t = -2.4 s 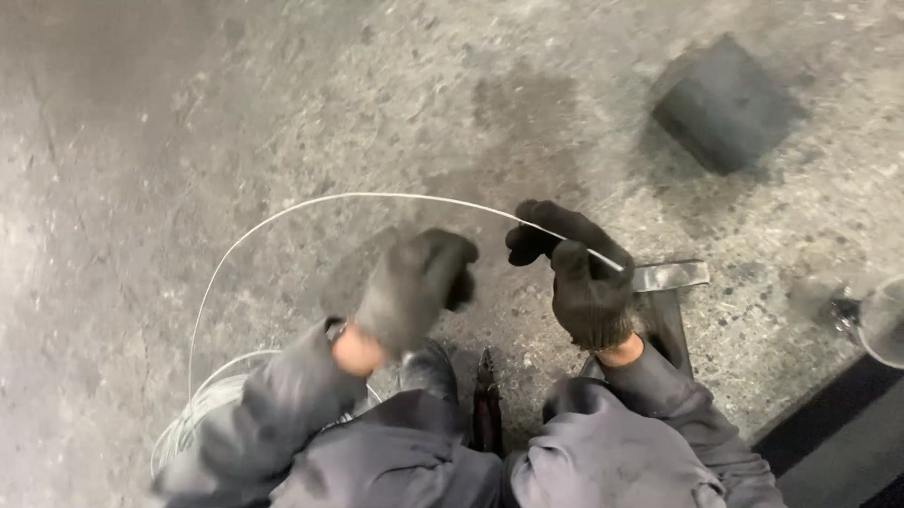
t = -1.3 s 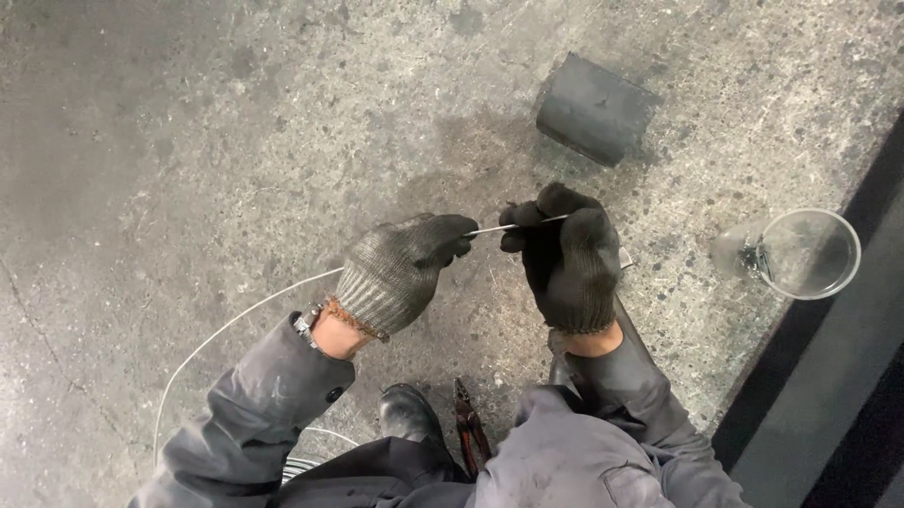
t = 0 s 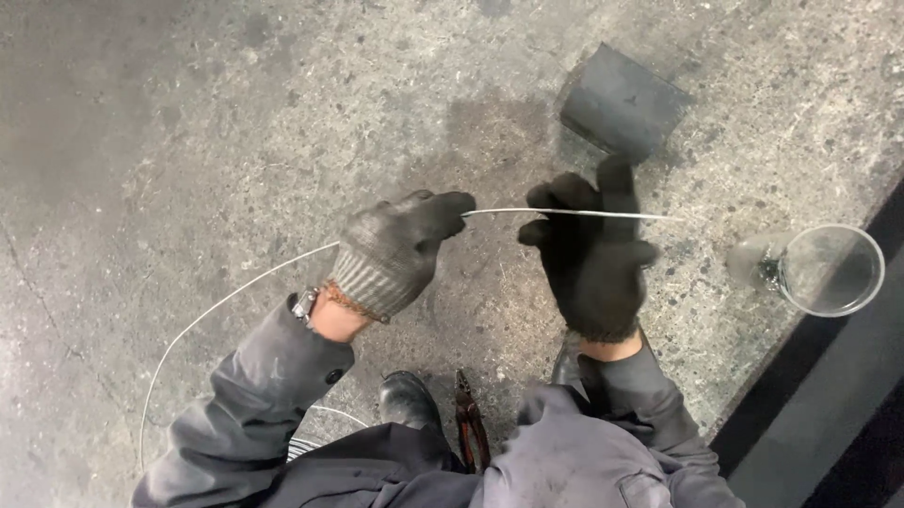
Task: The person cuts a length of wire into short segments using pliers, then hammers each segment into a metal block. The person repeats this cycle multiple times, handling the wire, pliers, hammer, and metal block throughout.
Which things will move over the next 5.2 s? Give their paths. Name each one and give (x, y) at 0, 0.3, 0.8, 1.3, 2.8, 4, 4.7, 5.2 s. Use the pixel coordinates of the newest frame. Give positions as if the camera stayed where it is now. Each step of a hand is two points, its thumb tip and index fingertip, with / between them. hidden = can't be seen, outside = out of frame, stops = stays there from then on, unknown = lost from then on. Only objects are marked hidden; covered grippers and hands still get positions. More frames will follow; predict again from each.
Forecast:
long coiled silver wire: (483, 212) (497, 229) (490, 225) (488, 234) (470, 226) (451, 236) (475, 247) (429, 221)
left hand: (451, 214)/(474, 204) (454, 240)/(479, 231) (439, 233)/(474, 221) (450, 250)/(475, 230) (429, 233)/(449, 223) (413, 251)/(432, 236) (420, 270)/(471, 237) (398, 237)/(407, 219)
right hand: (655, 241)/(608, 159) (618, 223)/(577, 190) (615, 216)/(582, 177) (579, 215)/(544, 199) (597, 211)/(561, 166) (525, 234)/(504, 203) (523, 226)/(505, 210) (563, 203)/(540, 174)

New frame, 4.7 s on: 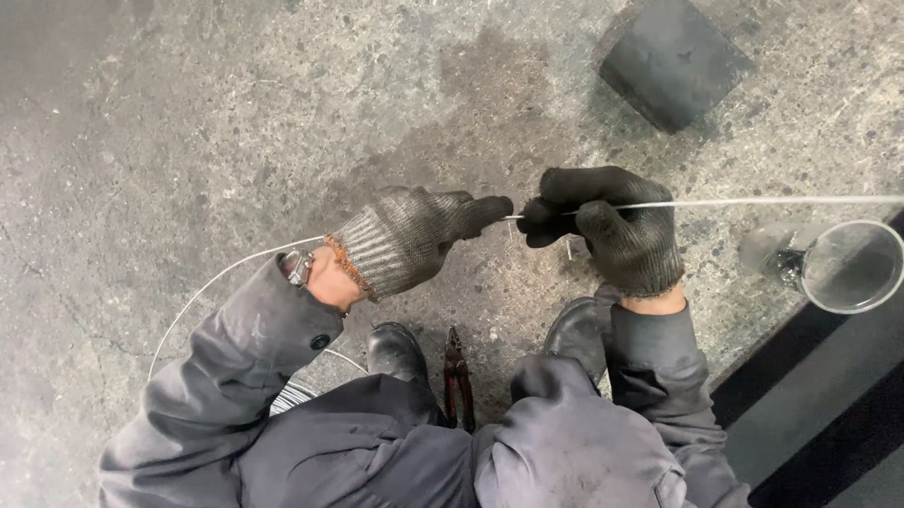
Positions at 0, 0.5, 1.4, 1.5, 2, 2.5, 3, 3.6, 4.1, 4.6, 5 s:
long coiled silver wire: (513, 217) (460, 177) (450, 186) (454, 189) (425, 195) (421, 199) (409, 195) (366, 209) (377, 216) (350, 230) (320, 256)
left hand: (443, 233)/(510, 204) (418, 189)/(430, 169) (387, 203)/(425, 179) (398, 212)/(415, 189) (397, 208)/(421, 181) (388, 219)/(411, 184) (376, 214)/(395, 193) (330, 240)/(342, 213) (354, 230)/(367, 200) (320, 253)/(346, 223) (295, 276)/(303, 250)
right hand: (581, 204)/(554, 178) (629, 183)/(599, 140) (600, 174)/(577, 150) (576, 184)/(554, 156) (599, 176)/(580, 161) (602, 169)/(574, 154) (600, 132)/(580, 124) (537, 156)/(523, 144) (504, 161)/(496, 145) (513, 116)/(507, 106) (541, 85)/(545, 75)

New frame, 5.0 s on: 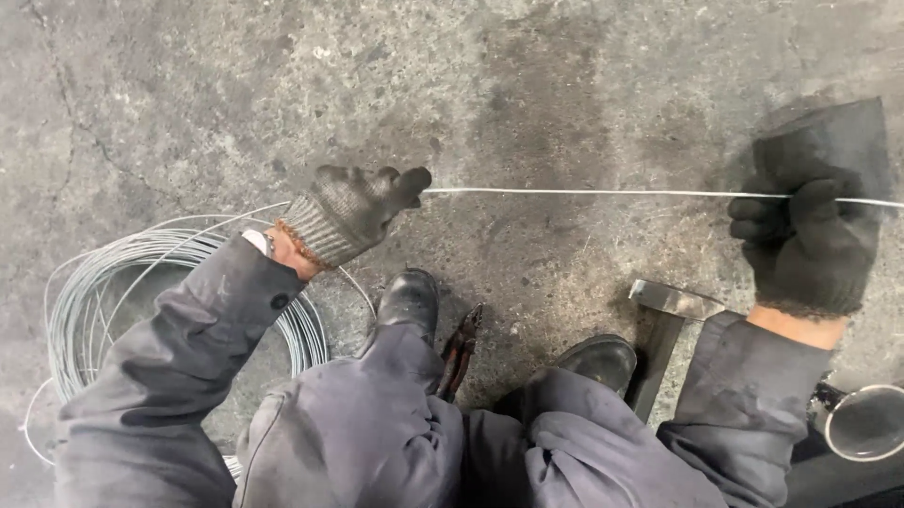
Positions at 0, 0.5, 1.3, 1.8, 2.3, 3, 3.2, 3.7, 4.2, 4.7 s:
long coiled silver wire: (449, 190) (400, 202) (380, 174) (453, 172) (511, 198) (601, 189) (585, 193) (594, 212) (591, 206) (617, 229)
left hand: (397, 190)/(426, 171) (363, 207)/(367, 194) (340, 186)/(339, 184) (428, 176)/(423, 164) (481, 203)/(481, 189) (572, 198)/(574, 182) (567, 194)/(557, 187) (568, 220)/(561, 221) (558, 212)/(549, 210) (571, 237)/(596, 222)
right hand: (821, 183)/(796, 165) (863, 178)/(821, 194) (843, 157)/(804, 140) (741, 188)/(693, 191) (826, 194)/(782, 177) (808, 193)/(757, 168) (852, 216)/(796, 180) (804, 189)/(731, 173) (825, 234)/(784, 188) (797, 229)/(749, 198)

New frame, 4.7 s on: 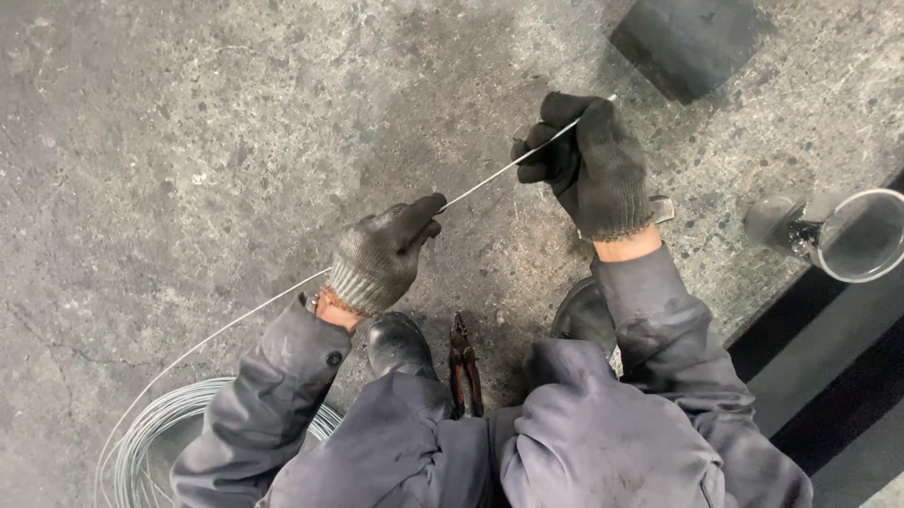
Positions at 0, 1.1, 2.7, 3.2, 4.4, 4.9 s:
long coiled silver wire: (455, 200) (436, 213) (380, 173) (415, 165) (434, 199) (455, 208)
red-handled pliers: (462, 363) (462, 363) (462, 363) (463, 253) stops
left hand: (428, 227)/(439, 201) (407, 243)/(414, 221) (364, 193)/(373, 173) (401, 180)/(404, 171) (427, 210)/(432, 202) (435, 221)/(442, 213)
right hand: (603, 111)/(552, 104) (556, 140)/(519, 126) (458, 260)/(468, 231) (488, 258)/(487, 228) (457, 283)/(464, 247) (456, 267)/(466, 236)

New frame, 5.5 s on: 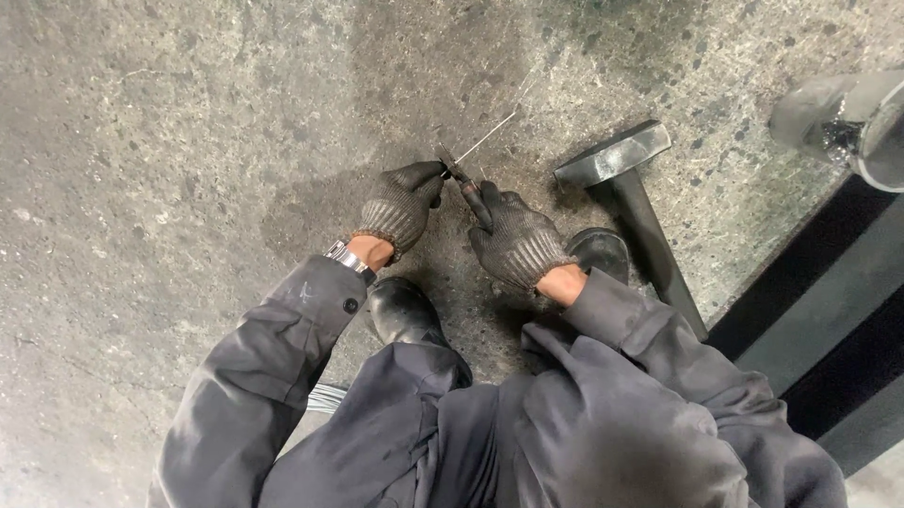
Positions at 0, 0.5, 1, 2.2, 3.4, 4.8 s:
long coiled silver wire: (446, 172) (448, 174) (447, 176) (387, 194) (419, 141) (441, 163)
red-handled pliers: (469, 192) (471, 193) (470, 196) (468, 172) (476, 171) (478, 169)
left hand: (440, 179)/(445, 166) (446, 178)/(451, 165) (446, 181)/(452, 168) (363, 211)/(368, 205) (409, 156)/(414, 137) (434, 176)/(439, 157)
right hand: (459, 232)/(471, 183) (467, 229)/(470, 182) (476, 233)/(468, 187) (471, 193)/(489, 174) (490, 212)/(494, 171) (492, 206)/(495, 168)

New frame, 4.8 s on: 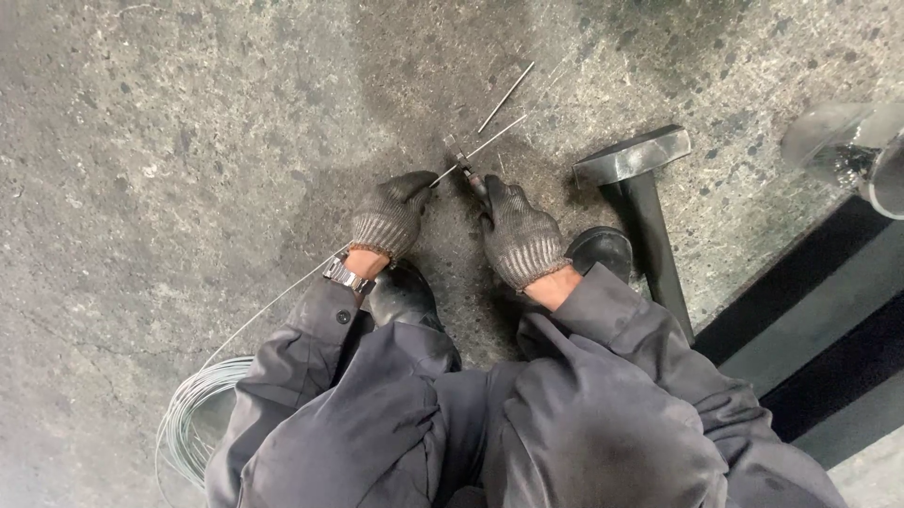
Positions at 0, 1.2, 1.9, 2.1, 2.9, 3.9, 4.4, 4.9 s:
long coiled silver wire: (439, 178) (411, 210) (383, 184) (408, 178) (449, 183) (452, 189) (446, 195) (404, 220)
red-handled pliers: (475, 183) (479, 194) (478, 192) (481, 199) (474, 201) stops
left hand: (432, 190)/(437, 173) (393, 222)/(397, 217) (368, 204)/(373, 192) (394, 196)/(399, 178) (444, 191)/(448, 175) (452, 200)/(451, 189) (437, 204)/(443, 192) (387, 232)/(391, 229)

